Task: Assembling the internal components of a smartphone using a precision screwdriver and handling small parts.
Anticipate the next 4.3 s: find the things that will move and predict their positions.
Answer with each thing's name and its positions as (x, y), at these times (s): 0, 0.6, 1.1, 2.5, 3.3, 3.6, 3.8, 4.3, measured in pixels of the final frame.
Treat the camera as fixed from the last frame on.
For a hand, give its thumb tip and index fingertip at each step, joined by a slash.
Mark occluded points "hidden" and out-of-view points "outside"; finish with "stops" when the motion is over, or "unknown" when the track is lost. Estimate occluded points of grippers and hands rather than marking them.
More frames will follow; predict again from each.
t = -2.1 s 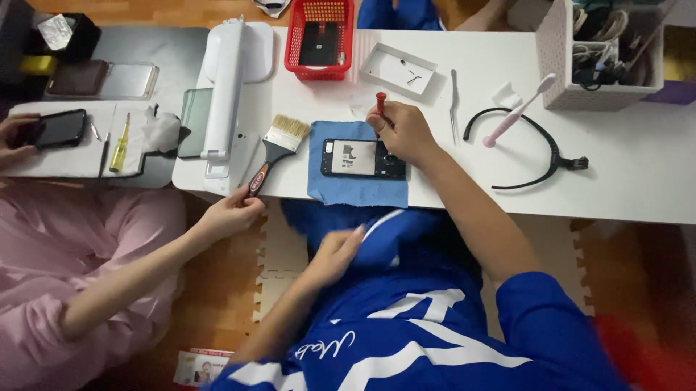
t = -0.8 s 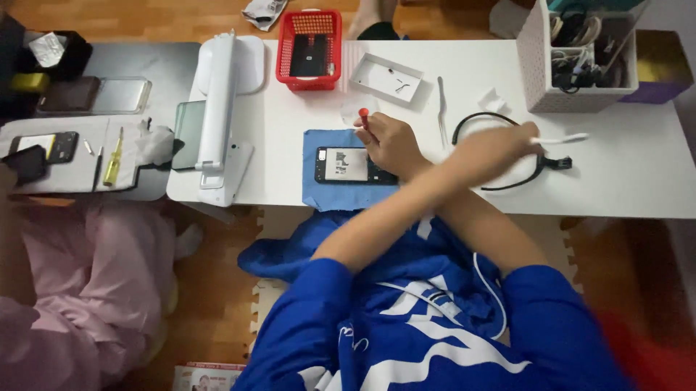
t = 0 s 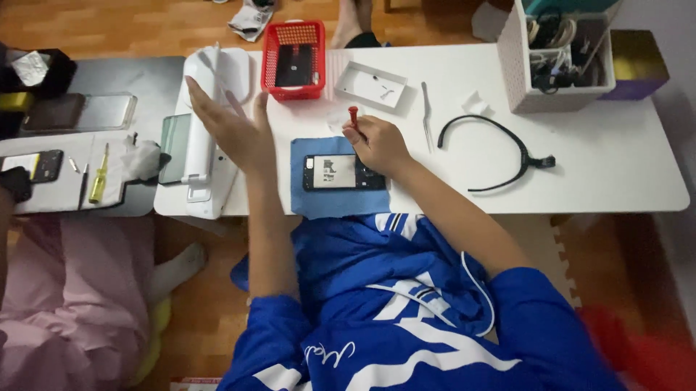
red precision screwdriver: (355, 119) (351, 125) (348, 125) (351, 126) (360, 131) stops
metal tweezers: (426, 115) (435, 101) (440, 105) (256, 169) stops
left hand: (262, 86)/(186, 80) (429, 133)/(426, 113) (432, 128)/(431, 116) (353, 182)/(331, 143) (364, 187)/(344, 154) stops
right hand: (343, 128)/(347, 134) (345, 133)/(349, 135) (344, 137)/(350, 138) (343, 143)/(346, 136) (352, 139)/(342, 112) (350, 127)/(340, 102) (341, 134)/(339, 103) (343, 132)/(341, 99)

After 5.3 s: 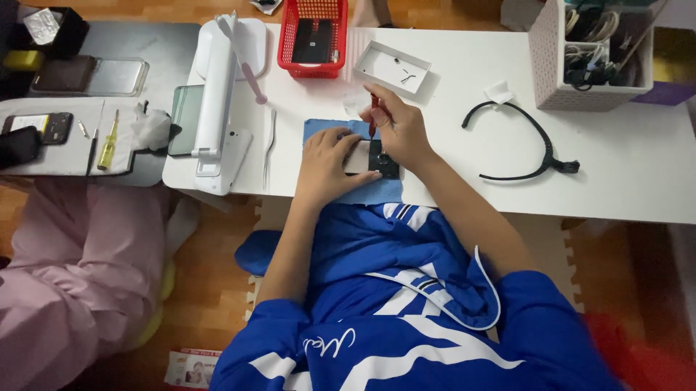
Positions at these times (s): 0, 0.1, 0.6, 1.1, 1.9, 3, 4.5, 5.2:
right hand: (372, 106)/(363, 84) (365, 108)/(363, 84) (358, 117)/(361, 92) (364, 113)/(365, 91) (362, 115)/(363, 91) (376, 105)/(377, 75) (367, 113)/(363, 94) (358, 119)/(360, 96)

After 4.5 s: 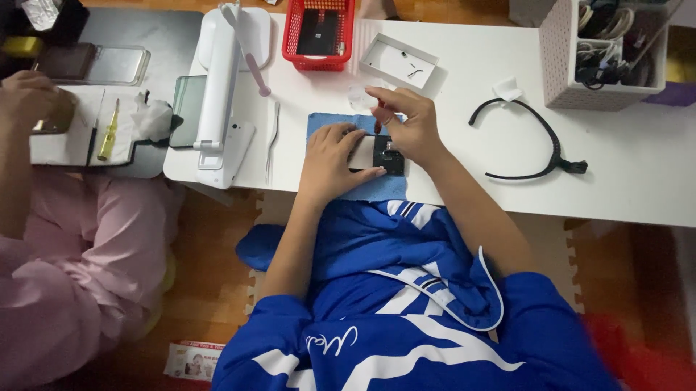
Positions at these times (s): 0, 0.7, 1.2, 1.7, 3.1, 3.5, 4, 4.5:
red precision screwdriver: (380, 115) (379, 112) (381, 115) (382, 114) (383, 110) (389, 109) (403, 103) (396, 109)
right hand: (373, 107)/(369, 88) (364, 113)/(366, 90) (367, 115)/(369, 93) (381, 102)/(373, 81) (369, 106)/(373, 79) (386, 95)/(386, 73) (398, 91)/(396, 71) (386, 93)/(385, 76)

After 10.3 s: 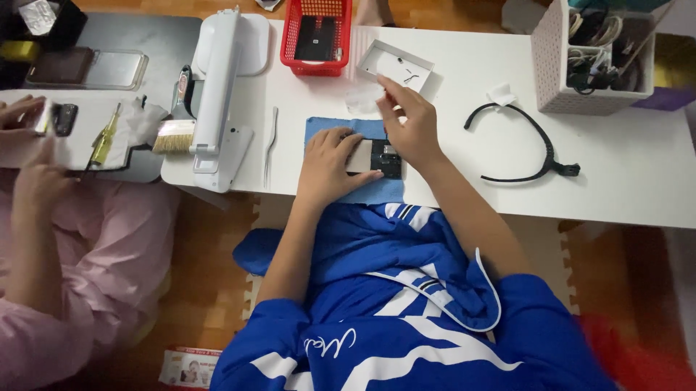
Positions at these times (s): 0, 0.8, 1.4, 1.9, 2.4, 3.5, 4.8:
red precision screwdriver: (388, 109) (388, 109) (396, 100) (397, 102) (395, 108) (396, 109) (428, 99)
small silver metal piece: (338, 53) (338, 53) (338, 53) hidden hidden (379, 135) (381, 116)
left hand: (379, 177)/(360, 138) (378, 177)/(359, 139) (360, 133)/(354, 105) (353, 42)/(338, 52) (374, 109)/(374, 100) (378, 139)/(383, 132) (376, 128)/(385, 115)
right hand: (379, 97)/(378, 75) (377, 101)/(376, 75) (393, 97)/(388, 73) (389, 100)/(385, 76) (378, 103)/(385, 74) (386, 91)/(389, 73) (430, 83)/(423, 67)

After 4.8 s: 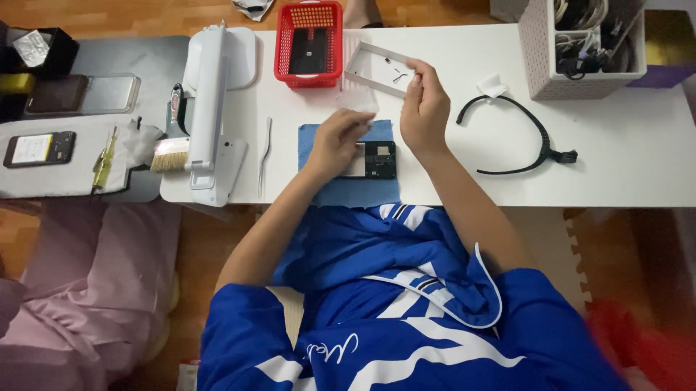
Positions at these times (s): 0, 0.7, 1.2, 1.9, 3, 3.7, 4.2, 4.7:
red precision screwdriver: (414, 96) (370, 112) (350, 98) (410, 100) (405, 107) (399, 104) (394, 101) (394, 100)
small silver metal piece: (368, 117) (348, 111) (309, 99) stops
left hand: (365, 129)/(374, 115) (348, 117)/(349, 106) (306, 96)/(312, 90) (308, 100)/(307, 88) (374, 168)/(346, 133) stops
right hand: (415, 79)/(407, 64) (353, 113)/(357, 118) (342, 104)/(348, 100) (416, 73)/(403, 94) (404, 89)/(403, 106) (384, 98)/(388, 92) (389, 99)/(386, 70) (380, 99)/(386, 71)

